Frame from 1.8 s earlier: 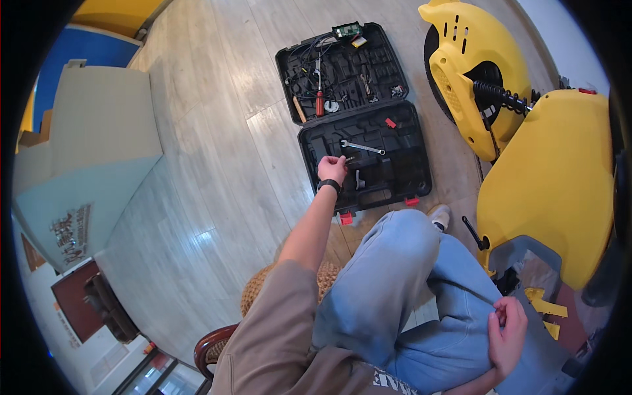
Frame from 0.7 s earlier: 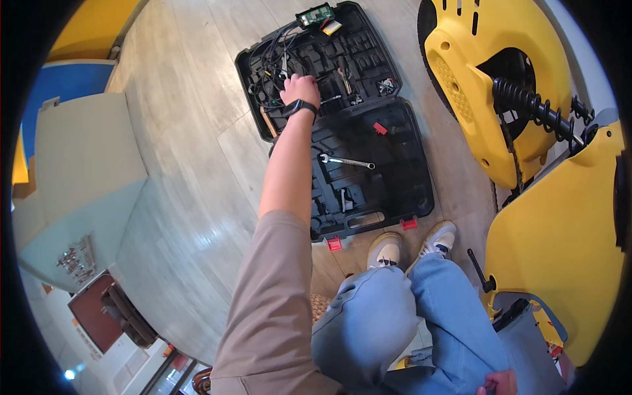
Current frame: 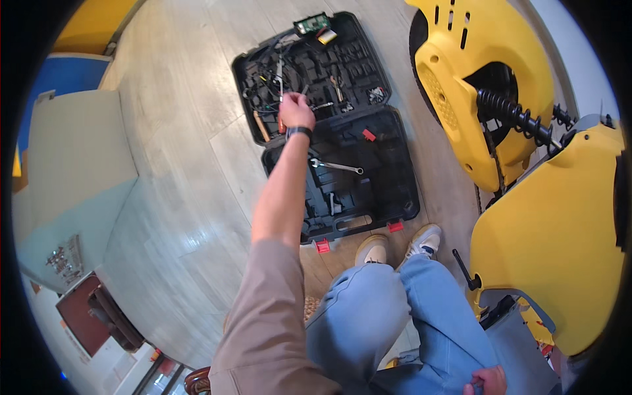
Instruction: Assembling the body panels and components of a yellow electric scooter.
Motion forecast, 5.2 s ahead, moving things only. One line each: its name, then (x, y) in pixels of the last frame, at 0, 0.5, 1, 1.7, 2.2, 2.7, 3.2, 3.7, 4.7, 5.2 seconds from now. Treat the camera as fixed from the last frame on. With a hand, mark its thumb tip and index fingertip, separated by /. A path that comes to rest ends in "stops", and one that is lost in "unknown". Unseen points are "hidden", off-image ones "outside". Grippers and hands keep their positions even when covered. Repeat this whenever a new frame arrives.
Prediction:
red-handled screwdriver: (281, 111) (281, 111) (281, 111) (281, 111) (281, 111) (281, 111) (285, 104) (262, 107) (268, 103) (268, 103)
short dark bit: (304, 91) (399, 338) (353, 172) (345, 206) (319, 192) (328, 107) hidden hidden hidden hidden
left hand: (302, 96)/(299, 97) (391, 336)/(404, 327) (350, 181)/(353, 174) (345, 211)/(344, 208) (324, 201)/(322, 199) (327, 109)/(322, 108) (295, 122)/(277, 127) (261, 122)/(256, 128) (302, 119)/(286, 114) (302, 114)/(289, 110)
right hand: (472, 385)/(478, 375) (434, 389)/(441, 390) (446, 384)/(458, 374) outside outside outside/(387, 394) (389, 389)/(389, 382) (398, 386)/(398, 378) outside/(395, 379) outside/(393, 377)

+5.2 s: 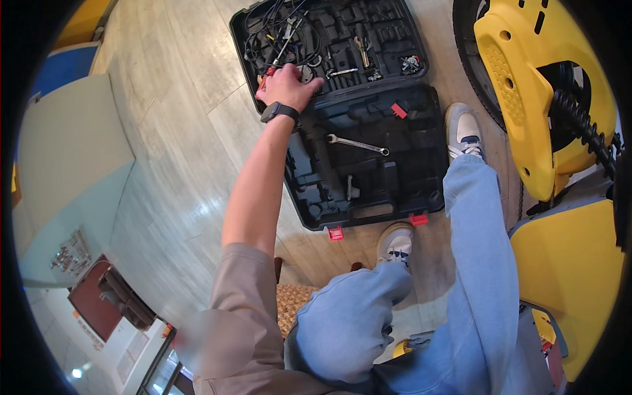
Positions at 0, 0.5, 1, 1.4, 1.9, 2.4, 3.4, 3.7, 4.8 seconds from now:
red-handled screwdriver: (273, 69) (273, 69) (273, 69) (273, 69) (273, 69) (273, 69) (273, 69) (273, 69) (295, 69)
green circuit board: outside outside outside outside outside outside (389, 27) stops
tangled black cables: (283, 38) (283, 38) (283, 38) (283, 38) (283, 38) (283, 38) (299, 37) (293, 34) (304, 34)
left hand: (313, 82)/(297, 78) (292, 81)/(283, 75) (268, 162)/(264, 163) (307, 147)/(297, 131) (317, 152)/(309, 133) (315, 158)/(307, 139) (315, 157)/(307, 137) stops
right hand: outside outside outside outside (375, 106)/(377, 90) (342, 2)/outside (330, 51)/(319, 40) (323, 33)/(313, 20) (279, 109)/(278, 103)

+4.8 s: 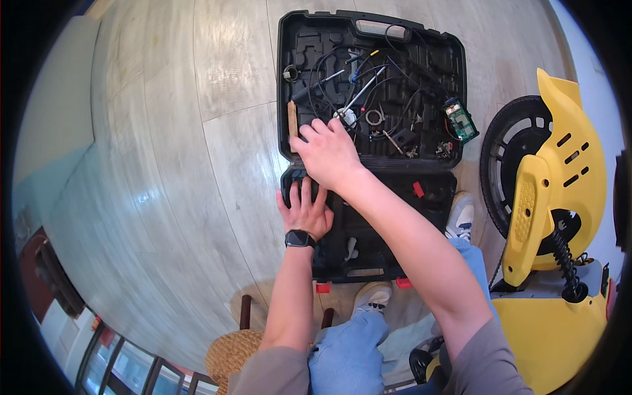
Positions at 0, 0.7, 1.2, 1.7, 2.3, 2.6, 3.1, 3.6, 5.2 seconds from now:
red-handled screwdriver: (339, 116) (369, 106) (375, 94) (369, 120) stops
bunch of small metal bits: hidden hidden hidden hidden hidden (363, 176) (378, 206) (389, 203) (360, 202)
right hand: (303, 153)/(302, 145) (351, 136)/(342, 122) (365, 120)/(354, 112) (316, 161)/(309, 152) (341, 159)/(332, 155) (377, 176)/(373, 172) (388, 208)/(386, 201) (394, 210)/(394, 203) (371, 204)/(371, 205)

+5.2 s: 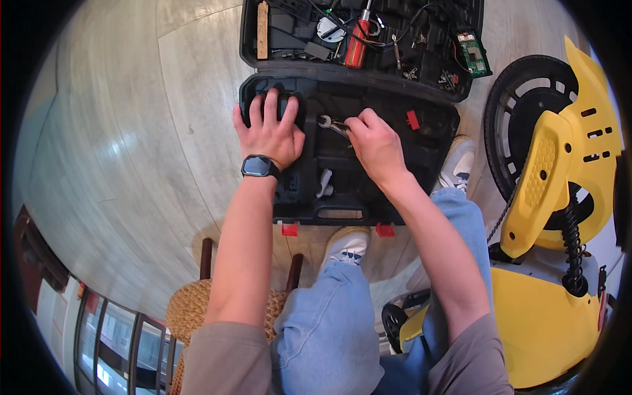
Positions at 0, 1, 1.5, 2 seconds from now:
bunch of small metal bits: (342, 125) (377, 132) (345, 158) (343, 150)
right hand: (356, 130)/(355, 130) (381, 137)/(384, 132) (359, 165)/(349, 153) (348, 158)/(347, 147)

